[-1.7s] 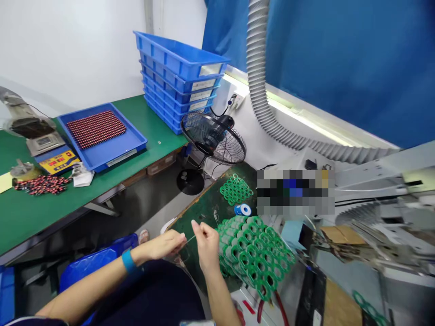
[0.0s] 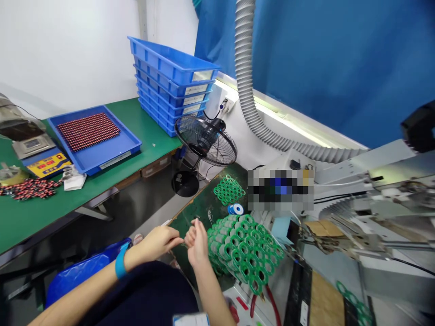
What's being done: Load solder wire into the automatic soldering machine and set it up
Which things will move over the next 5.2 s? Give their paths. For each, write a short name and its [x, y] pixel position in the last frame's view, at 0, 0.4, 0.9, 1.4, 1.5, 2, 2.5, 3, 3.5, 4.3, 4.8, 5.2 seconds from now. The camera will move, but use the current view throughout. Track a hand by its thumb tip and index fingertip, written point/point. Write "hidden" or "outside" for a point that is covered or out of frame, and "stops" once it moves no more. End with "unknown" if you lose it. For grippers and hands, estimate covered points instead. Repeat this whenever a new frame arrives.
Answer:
bundle of solder wire scraps: [186, 241] [191, 237] [209, 214] [198, 206] [190, 206] [139, 209] [141, 207] [143, 204] [147, 202] [140, 209] [139, 221] [138, 213]
left hand: [184, 240]/[176, 248] [187, 241]/[182, 250] [161, 240]/[160, 246] [159, 231]/[158, 238] [161, 225]/[160, 230] [137, 199]/[141, 198] [129, 196]/[137, 191] [143, 214]/[140, 208] [150, 208]/[149, 208] [144, 212]/[140, 221] [136, 220]/[128, 231] [134, 213]/[131, 218]
right hand: [197, 218]/[191, 230] [196, 218]/[196, 233] [209, 208]/[212, 210] [206, 197]/[202, 203] [196, 194]/[195, 201] [141, 194]/[139, 195] [121, 200]/[120, 198] [151, 184]/[147, 186] [148, 190]/[146, 197] [145, 205]/[135, 201] [139, 216]/[146, 230] [137, 199]/[140, 216]

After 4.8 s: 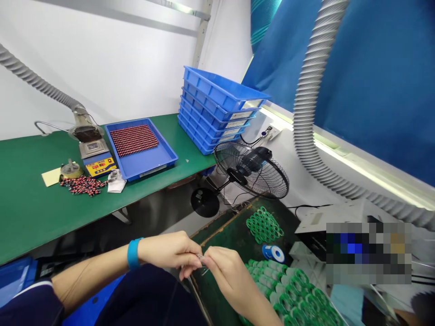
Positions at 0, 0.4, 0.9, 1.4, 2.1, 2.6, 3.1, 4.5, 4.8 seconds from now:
bundle of solder wire scraps: [203, 262] [193, 245] [187, 242] [190, 244] [150, 228] [123, 211] [97, 199] [100, 197] [146, 203]
left hand: [206, 263]/[192, 271] [189, 245]/[183, 248] [192, 248]/[186, 256] [192, 251]/[179, 259] [149, 229]/[138, 243] [121, 213]/[117, 217] [103, 203]/[96, 200] [106, 198]/[102, 198] [143, 203]/[142, 206]
right hand: [202, 255]/[208, 274] [195, 230]/[193, 250] [194, 250]/[184, 237] [196, 245]/[190, 253] [155, 226]/[156, 239] [139, 214]/[139, 228] [215, 255]/[216, 261] unknown

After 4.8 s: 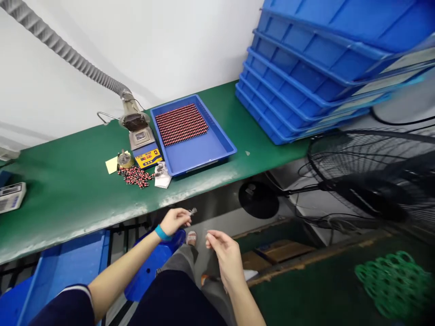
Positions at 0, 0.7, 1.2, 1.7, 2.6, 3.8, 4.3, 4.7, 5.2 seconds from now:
bundle of solder wire scraps: [192, 212] [214, 285] outside hidden hidden [140, 196] [140, 209] hidden hidden
left hand: [189, 214]/[188, 214] [218, 258]/[213, 261] [220, 275]/[223, 280] [240, 294]/[228, 298] [239, 324]/[215, 324] [149, 196]/[146, 194] [217, 265]/[228, 245] unknown
right hand: [208, 233]/[208, 233] [219, 257]/[215, 250] [227, 274]/[227, 291] [239, 292]/[231, 297] [242, 321]/[229, 285] unknown

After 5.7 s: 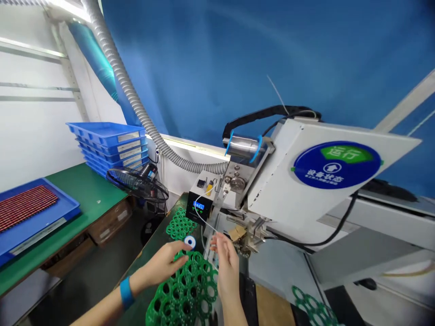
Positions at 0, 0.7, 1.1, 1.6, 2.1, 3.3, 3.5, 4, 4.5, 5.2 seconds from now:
thin white wire feed tube: [206, 223] [221, 209] [221, 211] [228, 207] [228, 208] [227, 209] [229, 212] [227, 212] [230, 215] [203, 215]
left hand: [187, 258]/[193, 250] [220, 200]/[224, 194] [224, 196]/[226, 199] [222, 197]/[226, 200] [216, 203]/[221, 207] [221, 182]/[231, 161] [222, 182]/[233, 160] [222, 181]/[237, 160] stops
right hand: [219, 239]/[215, 236] [220, 202]/[218, 204] [214, 206]/[211, 213] [223, 204]/[223, 205] [221, 189]/[224, 198] [220, 190]/[222, 199] [220, 190]/[225, 197] [220, 189]/[226, 193] [222, 192]/[223, 191] [231, 170]/[227, 174]

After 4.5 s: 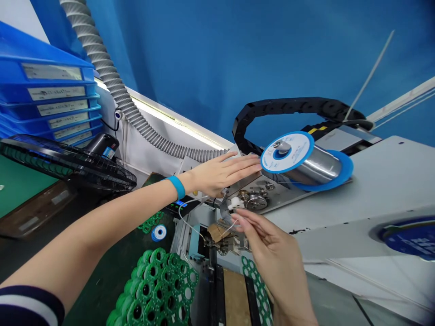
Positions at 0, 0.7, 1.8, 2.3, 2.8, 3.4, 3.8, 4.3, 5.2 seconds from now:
thin white wire feed tube: [228, 230] [191, 227] stops
solder wire strand: hidden [254, 193] hidden hidden [257, 198] [251, 202] [257, 196] [251, 194] [250, 197]
right hand: [240, 219]/[234, 211] [271, 196]/[254, 195] [257, 198]/[259, 210] [269, 203]/[257, 209] [261, 208]/[258, 204] [252, 208]/[253, 195] [274, 210]/[263, 203] [270, 209]/[257, 207] [262, 207]/[253, 204]

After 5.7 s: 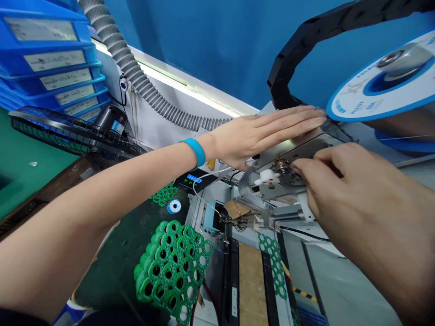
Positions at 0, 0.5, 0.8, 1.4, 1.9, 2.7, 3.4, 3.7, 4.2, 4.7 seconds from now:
solder wire strand: [291, 167] [289, 168] [292, 168] [291, 165] [292, 167] [290, 164] [253, 184] [249, 184] [249, 185] hidden
left hand: [256, 158]/[315, 122] [256, 160]/[314, 118] [260, 161]/[314, 119] [259, 163]/[315, 118] [262, 164]/[314, 118] [261, 163]/[313, 120] [262, 162]/[313, 121] [265, 157]/[311, 124] [264, 160]/[314, 128] [252, 159]/[312, 122]
right hand: [321, 177]/[305, 182] [309, 173]/[298, 172] [300, 175]/[298, 174] [316, 175]/[296, 173] [298, 173]/[296, 174] [322, 173]/[307, 179] unknown

